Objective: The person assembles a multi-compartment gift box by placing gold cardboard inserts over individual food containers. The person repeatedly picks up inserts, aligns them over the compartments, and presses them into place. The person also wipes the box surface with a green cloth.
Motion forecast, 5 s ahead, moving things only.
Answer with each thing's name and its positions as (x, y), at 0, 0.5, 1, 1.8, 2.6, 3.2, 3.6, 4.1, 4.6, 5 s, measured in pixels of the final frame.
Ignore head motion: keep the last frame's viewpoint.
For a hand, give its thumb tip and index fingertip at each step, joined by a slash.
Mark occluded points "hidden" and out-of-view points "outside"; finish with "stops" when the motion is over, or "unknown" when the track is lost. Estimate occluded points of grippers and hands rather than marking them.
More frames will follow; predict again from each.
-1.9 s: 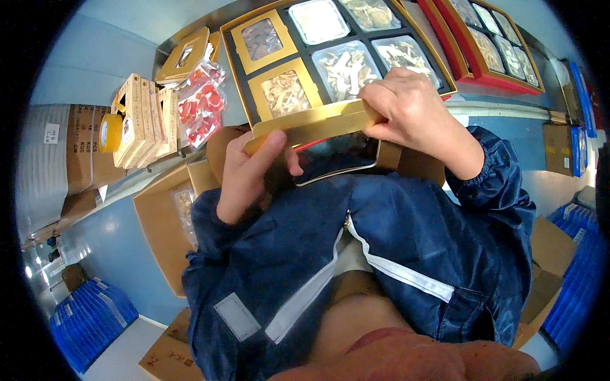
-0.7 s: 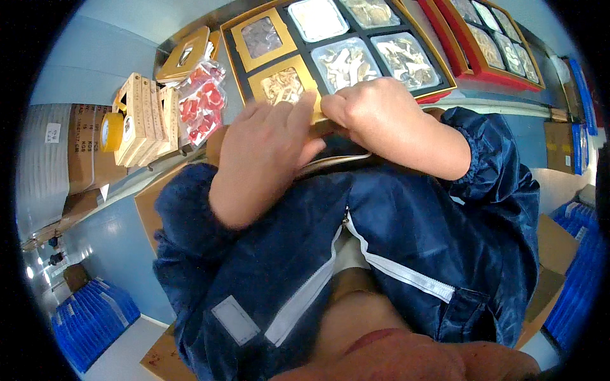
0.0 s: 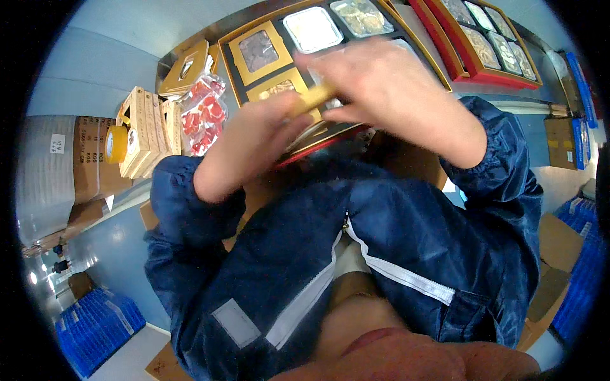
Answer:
stack of gold cardboard inserts: (315, 110) (339, 126) (317, 125) (308, 128) (313, 117) (321, 157) (321, 158) (337, 160) (335, 150) (289, 90)
left hand: (306, 121)/(300, 110) (312, 94)/(328, 94) (323, 122)/(332, 133) (285, 120)/(274, 107) (279, 120)/(286, 108) (304, 142)/(318, 145) (306, 144)/(302, 129) (297, 155)/(292, 141) (281, 137)/(274, 109) (273, 118)/(284, 88)
right hand: (340, 100)/(314, 55) (343, 99)/(320, 64) (331, 124)/(331, 104) (330, 101)/(320, 80) (330, 97)/(307, 62) (328, 142)/(311, 114) (324, 150)/(330, 130) (363, 145)/(365, 125) (374, 125)/(381, 112) (331, 86)/(340, 85)

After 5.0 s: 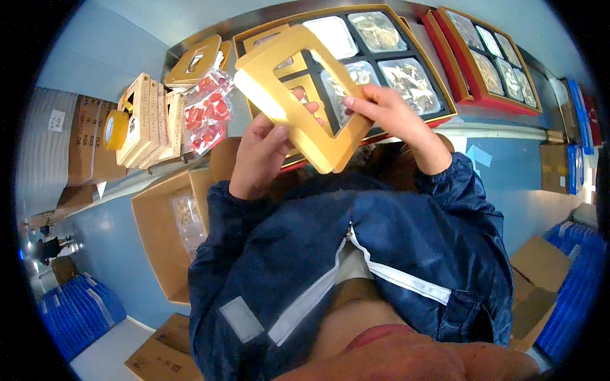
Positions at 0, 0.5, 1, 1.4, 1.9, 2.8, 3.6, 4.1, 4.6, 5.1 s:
stack of gold cardboard inserts: (305, 97) (283, 93) (262, 89) (265, 89) (274, 88) (282, 93) (284, 91) (256, 70) (195, 78) (202, 77)
gold cardboard window insert: hidden hidden hidden hidden hidden (296, 84) (342, 82) stops
gold cardboard window insert: hidden hidden hidden hidden hidden hidden hidden (372, 30) (393, 84) (393, 84)
left hand: (288, 123)/(300, 95) (288, 99)/(289, 77) (257, 94)/(263, 76) (267, 93)/(268, 76) (276, 92)/(281, 74) (287, 97)/(291, 79) (292, 100)/(290, 78) (233, 86)/(242, 75) (184, 95)/(179, 91) (245, 87)/(251, 82)
right hand: (347, 99)/(353, 98) (304, 126)/(305, 102) (328, 61)/(332, 51) (282, 99)/(294, 88) (292, 104)/(294, 99) (313, 107)/(310, 104) (307, 119)/(303, 106) (418, 37)/(423, 37) (419, 60)/(427, 56) (437, 82)/(432, 90)

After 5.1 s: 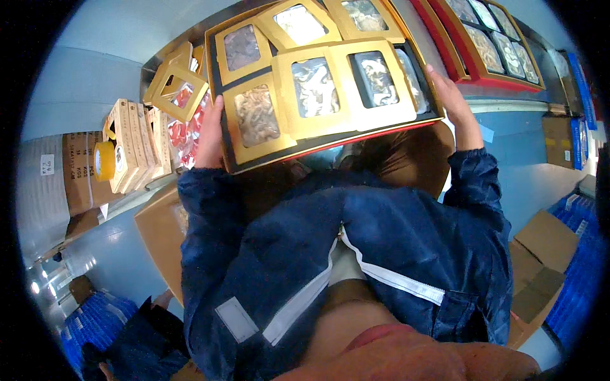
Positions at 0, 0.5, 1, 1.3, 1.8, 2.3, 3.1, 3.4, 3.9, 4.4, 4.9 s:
gold cardboard window insert: (314, 88) (310, 96) (293, 101) (268, 105) (314, 152) (323, 122) (322, 100) (319, 101) stops
gold cardboard window insert: (376, 80) (368, 91) (360, 87) (395, 49) (403, 57) stops
left hand: (220, 98)/(226, 89) (284, 82)/(265, 64) (272, 79)/(258, 57) (248, 86)/(228, 62) (286, 133)/(267, 103) (296, 86)/(285, 80) (296, 73)/(288, 74) (297, 73)/(284, 72) (295, 73)/(283, 73) (280, 71)/(281, 66) (277, 66)/(277, 61)
right hand: (428, 65)/(424, 72) (340, 91)/(357, 62) (332, 92)/(345, 68) (372, 51)/(373, 31) (330, 106)/(335, 81) (336, 77)/(339, 63) (332, 68)/(337, 60) stops

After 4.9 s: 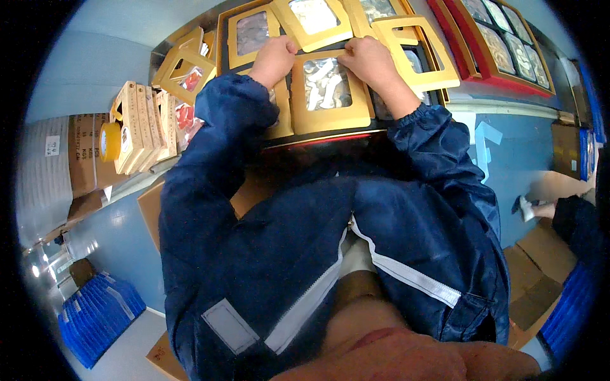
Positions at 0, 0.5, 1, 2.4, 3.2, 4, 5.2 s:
left hand: (290, 53)/(291, 48) (312, 116)/(304, 82) (314, 129)/(307, 88) (305, 122)/(303, 116) (315, 121)/(322, 112) (347, 129)/(357, 113) (344, 133)/(363, 115)
right hand: (345, 55)/(352, 53) (345, 65)/(355, 58) (343, 71)/(352, 55) (356, 111)/(351, 107) (363, 111)/(363, 98) (360, 93)/(363, 95) (357, 79)/(364, 76)

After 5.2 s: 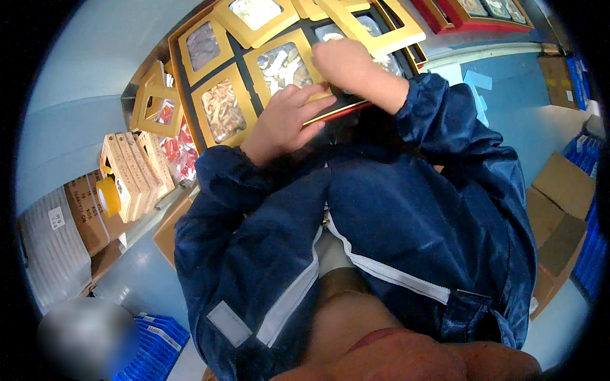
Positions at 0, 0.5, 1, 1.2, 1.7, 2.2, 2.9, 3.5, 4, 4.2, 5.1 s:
gold cardboard window insert: (255, 12) (255, 12) (255, 12) (255, 12) (254, 22) (243, 23) (293, 88) (272, 35) (265, 12) (265, 15) (263, 20)
gold cardboard window insert: (286, 71) (286, 78) (288, 78) (285, 77) (310, 82) stops
six-compartment gift box: (281, 48) (281, 48) (281, 48) (281, 47) (290, 57) (282, 49) stops
left hand: (321, 123)/(334, 99) (289, 90)/(264, 58) (271, 77)/(246, 50) (204, 79)/(178, 70) (205, 96)/(176, 86) (235, 19)/(188, 15) (257, 81)/(238, 65) (236, 20)/(224, 18) (245, 11)/(239, 15) (244, 14)/(240, 16) (251, 31)/(244, 25)
right hand: (320, 64)/(326, 59) (317, 59)/(315, 51) (286, 68)/(291, 29) (282, 71)/(287, 33) (295, 35)/(288, 28) (281, 49)/(271, 44) (294, 51)/(292, 26) (275, 4)/outside (271, 0)/outside (273, 0)/outside (268, 1)/outside

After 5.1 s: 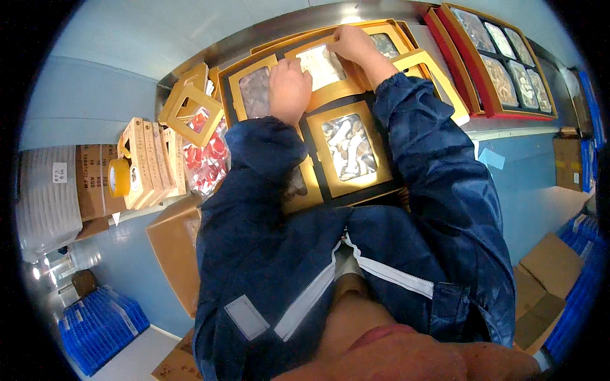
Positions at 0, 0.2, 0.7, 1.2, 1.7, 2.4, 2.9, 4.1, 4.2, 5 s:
gold cardboard window insert: (321, 69) (320, 67) (315, 70) (313, 69) (307, 71) (307, 66) (304, 68) stops
left hand: (304, 73)/(299, 64) (305, 73)/(300, 61) (300, 76)/(295, 67) (298, 74)/(292, 63) (302, 74)/(292, 64) (311, 105)/(305, 87) (299, 103)/(296, 99) (298, 102)/(295, 99) (298, 101)/(295, 99) (293, 104)/(301, 95)
right hand: (327, 45)/(338, 38) (327, 45)/(335, 35) (322, 49)/(332, 40) (325, 48)/(331, 46) (319, 53)/(325, 49) (341, 84)/(331, 65) (344, 89)/(340, 84) (331, 97)/(331, 94) (332, 98)/(332, 95) (341, 76)/(329, 63)

